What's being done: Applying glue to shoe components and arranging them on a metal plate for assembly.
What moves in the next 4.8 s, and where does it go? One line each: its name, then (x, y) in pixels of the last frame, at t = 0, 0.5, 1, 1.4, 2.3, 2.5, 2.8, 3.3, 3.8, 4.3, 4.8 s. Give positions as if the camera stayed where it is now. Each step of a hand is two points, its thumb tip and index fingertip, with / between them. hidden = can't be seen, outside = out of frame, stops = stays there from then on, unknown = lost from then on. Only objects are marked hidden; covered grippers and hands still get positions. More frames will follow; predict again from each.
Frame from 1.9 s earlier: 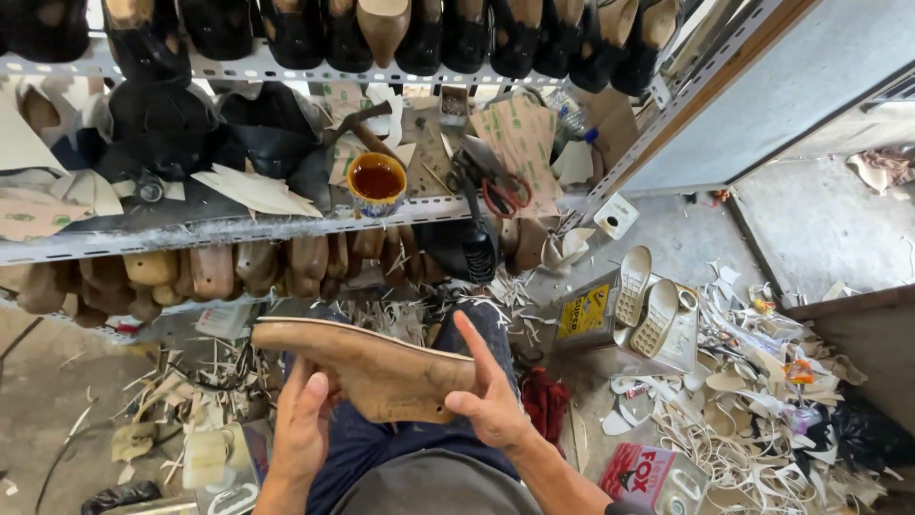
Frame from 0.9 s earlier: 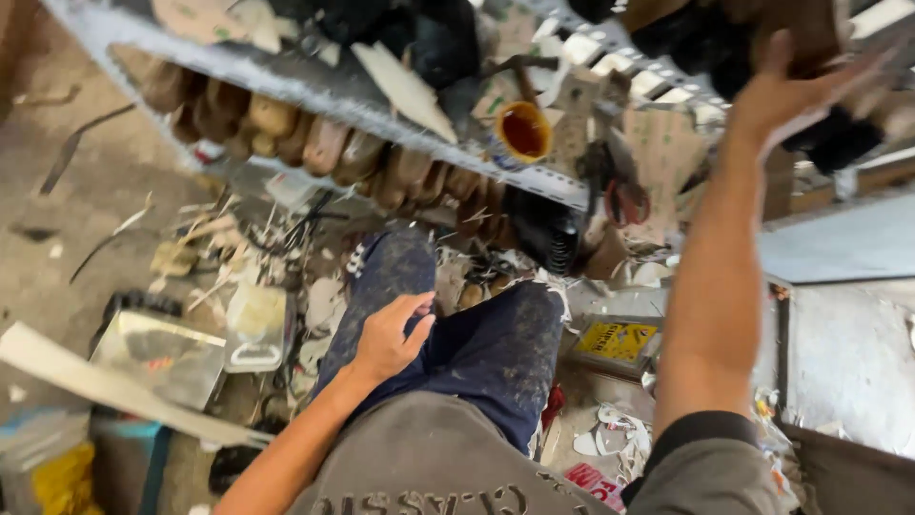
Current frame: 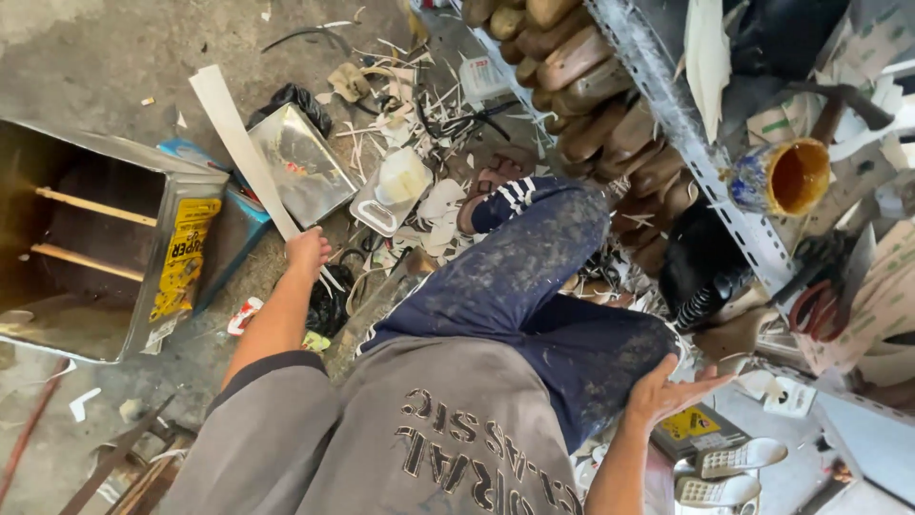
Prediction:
glue-stained metal plate: (300, 164) (302, 167) (311, 167) (299, 138) (590, 275) (609, 290) (615, 286) (625, 291) stops
white curved toe strip: (874, 160) (874, 160) (874, 160) (874, 160) (874, 160) (874, 160) (874, 160) (874, 160) (868, 186) (860, 214) (853, 242)
left hand: (319, 228)/(322, 233) (310, 211)/(317, 232) (312, 201)/(319, 209) (316, 173)/(322, 180) (553, 233)/(545, 203) (592, 231)/(579, 204) (614, 205)/(605, 159) (688, 166)/(691, 130) (676, 166)/(681, 139) (662, 155)/(665, 131) (736, 157)/(752, 128)
right hand: (677, 354)/(734, 377) (677, 340)/(730, 355) (670, 320)/(727, 326) (671, 318)/(729, 326) (673, 360)/(762, 382) (685, 360)/(764, 365) (729, 361)/(792, 361) (766, 320)/(824, 325) (865, 131)/(884, 154) (897, 136)/(881, 153) outside

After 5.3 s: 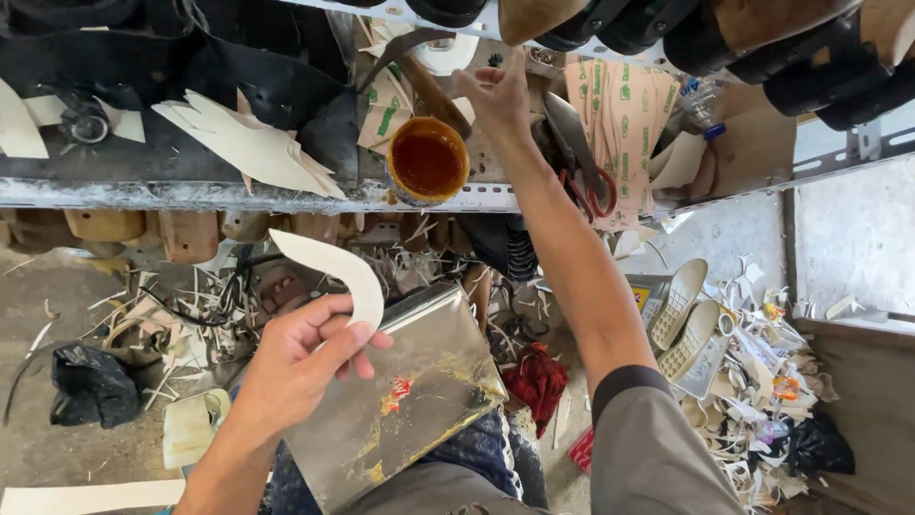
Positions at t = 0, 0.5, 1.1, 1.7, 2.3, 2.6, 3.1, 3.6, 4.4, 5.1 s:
glue-stained metal plate: (393, 396) (393, 396) (393, 396) (393, 396) (387, 413) (380, 400) (386, 416) stops
white curved toe strip: (357, 272) (330, 265) (492, 56) (495, 142) stops
white curved toe strip: hidden hidden (568, 195) (491, 426) (465, 479) (476, 468) (468, 465) stops
stack of white wing-shaped cutouts: (249, 145) (249, 145) (249, 145) (249, 145) (249, 145) (256, 148) (267, 154) (278, 159) (277, 178) (451, 496)
left hand: (363, 326)/(380, 314) (333, 311)/(346, 294) (498, 75)/(460, 55) outside/(496, 487) (292, 425)/(293, 407) (328, 420)/(268, 372) (270, 445)/(223, 407) (248, 188)/(246, 112) (251, 211)/(256, 156) (417, 486)/(468, 464)
right hand: (457, 74)/(524, 44) (478, 50)/(499, 51) (600, 191)/(651, 177) (510, 459)/(560, 382) (510, 465)/(557, 434) (491, 486)/(530, 455) (503, 479)/(541, 432) (528, 436)/(555, 400) (533, 421)/(561, 388) outside/(515, 400)

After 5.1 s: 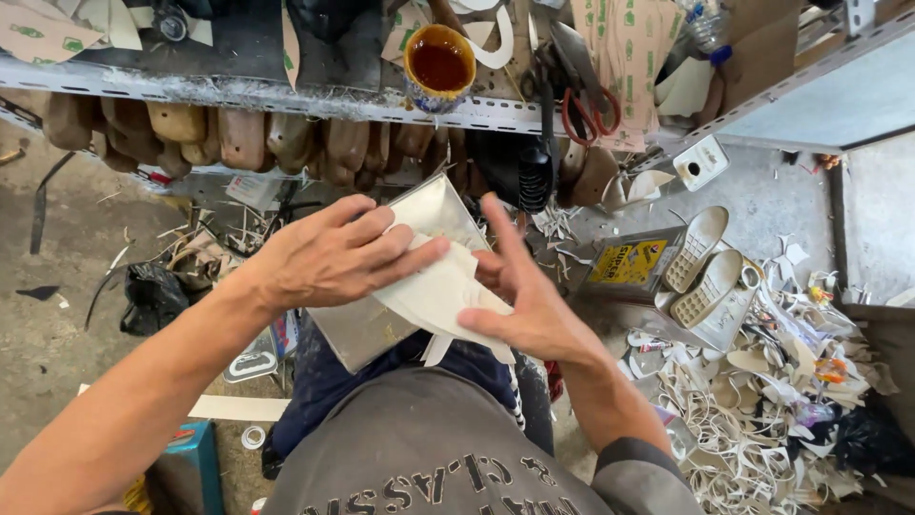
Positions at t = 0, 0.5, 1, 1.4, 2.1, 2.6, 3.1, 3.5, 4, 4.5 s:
stack of white wing-shaped cutouts: (429, 283) (362, 302) (383, 330) (388, 339) (386, 342) (381, 329) (378, 326) (387, 327) (370, 329) (375, 336)
left hand: (397, 256)/(441, 239) (377, 316)/(367, 255) (405, 325)/(386, 286) (403, 345)/(401, 297) (408, 345)/(404, 298) (429, 340)/(409, 304) (413, 336)/(390, 315) (424, 347)/(403, 317) (391, 326)/(399, 304) (362, 330)/(396, 294)
right hand: (453, 331)/(489, 206) (382, 344)/(404, 298) (436, 333)/(491, 256) (420, 313)/(461, 246) (462, 289)/(520, 222) (505, 277)/(539, 227) (443, 322)/(502, 250) (422, 322)/(483, 247) (493, 277)/(526, 225) (455, 296)/(497, 237)

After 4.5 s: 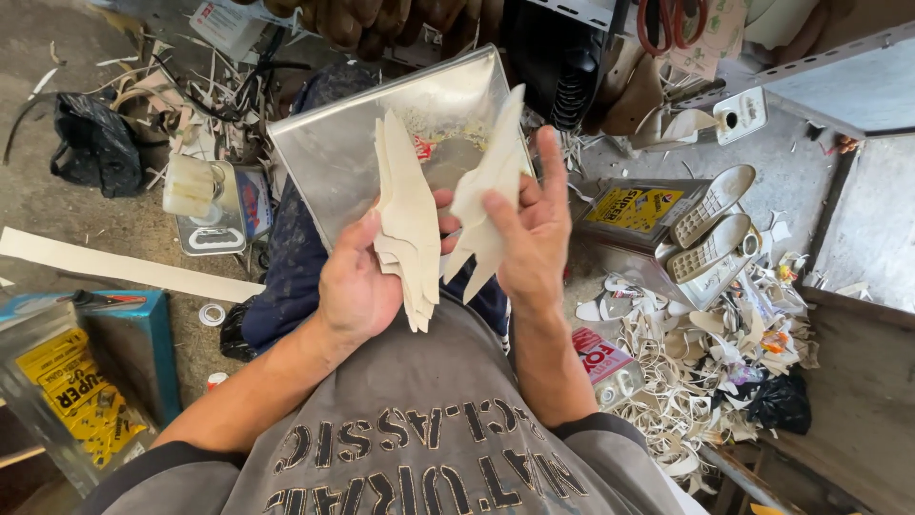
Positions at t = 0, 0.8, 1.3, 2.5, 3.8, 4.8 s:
stack of white wing-shaped cutouts: (406, 222) (393, 218) (335, 173) (382, 210) (406, 193) (403, 188)
left hand: (376, 215)/(418, 181) (441, 224)/(430, 209) (366, 190)/(348, 181) (388, 208)/(403, 176) (412, 214)/(407, 195) (424, 182)/(427, 140)
right hand: (489, 197)/(552, 134) (454, 238)/(499, 154) (509, 196)/(581, 130) (516, 168)/(598, 111) (443, 194)/(519, 114) (470, 184)/(499, 90)

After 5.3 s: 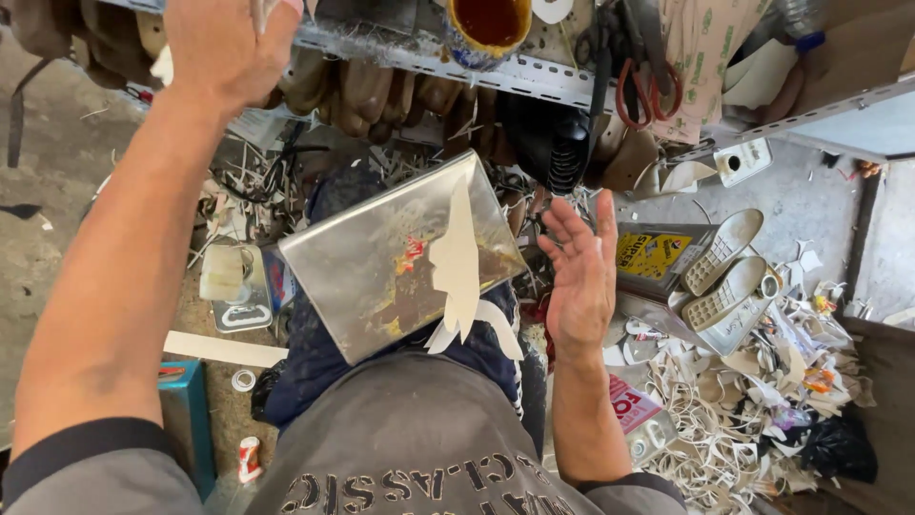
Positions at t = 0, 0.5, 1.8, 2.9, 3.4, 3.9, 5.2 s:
white curved toe strip: (488, 310) (488, 310) (560, 311) (454, 279) (432, 233) (430, 226) (430, 226)
white curved toe strip: hidden hidden hidden (302, 299) (271, 276) (161, 262) (377, 247)
pair of white wing-shaped cutouts: (455, 265) (455, 265) (371, 378) (346, 371) stops
right hand: (596, 242)/(605, 195) (547, 278)/(593, 237) (564, 367)/(659, 356) (522, 300)/(592, 248) (500, 244)/(551, 208) (492, 94)/(526, 29) (504, 243)/(517, 204)

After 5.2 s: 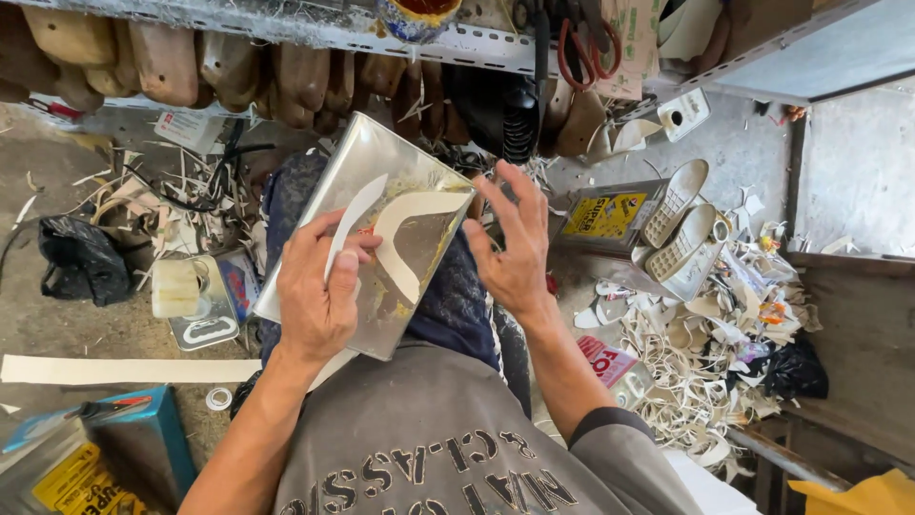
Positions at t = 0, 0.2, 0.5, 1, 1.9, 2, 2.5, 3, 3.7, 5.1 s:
white curved toe strip: (340, 236) (356, 234) (355, 227) (351, 232) (290, 227) (289, 225) (297, 220) (287, 230) (299, 225) (302, 227)
left hand: (349, 255)/(366, 264) (365, 250)/(374, 258) (362, 246)/(373, 258) (361, 245)/(372, 259) (295, 250)/(338, 262) (295, 249)/(336, 258) (299, 241)/(339, 254) (293, 243)/(337, 252) (307, 234)/(344, 250) (310, 236)/(345, 252)
right hand: (468, 217)/(476, 177) (451, 232)/(448, 198) (445, 241)/(459, 196) (413, 249)/(417, 209) (422, 271)/(391, 246) (441, 180)/(434, 138) (413, 34)/outside (420, 229)/(401, 188) (439, 307)/(409, 270) (462, 327)/(421, 301)

